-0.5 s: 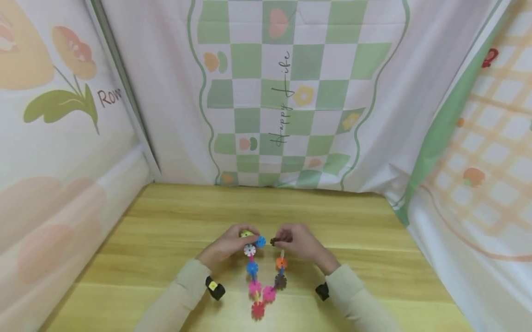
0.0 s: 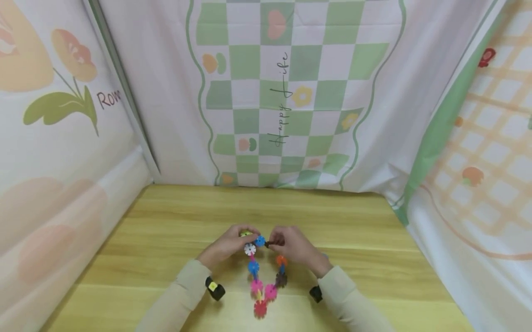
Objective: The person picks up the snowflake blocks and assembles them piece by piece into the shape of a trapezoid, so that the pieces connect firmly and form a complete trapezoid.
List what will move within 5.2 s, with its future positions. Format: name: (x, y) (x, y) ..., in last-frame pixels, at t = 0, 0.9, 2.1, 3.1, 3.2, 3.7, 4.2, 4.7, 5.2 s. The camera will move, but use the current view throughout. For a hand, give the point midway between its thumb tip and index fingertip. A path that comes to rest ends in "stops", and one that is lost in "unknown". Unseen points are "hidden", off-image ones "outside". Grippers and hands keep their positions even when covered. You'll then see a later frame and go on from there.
multicolored snowflake block assembly: (254, 268) (258, 265) (262, 261) (251, 232) (251, 233) (250, 232) (249, 231) (247, 235) (254, 233)
blue snowflake block: hidden (323, 258) (322, 259) (279, 253) (277, 252) (273, 251) (270, 249) (269, 262) (272, 262)
left hand: (271, 235) (271, 235) (288, 277) (279, 253) (278, 252) (275, 252) (274, 249) (272, 264) (283, 264)
right hand: (280, 247) (277, 244) (330, 261) (290, 250) (288, 249) (286, 248) (284, 247) (276, 247) (281, 249)

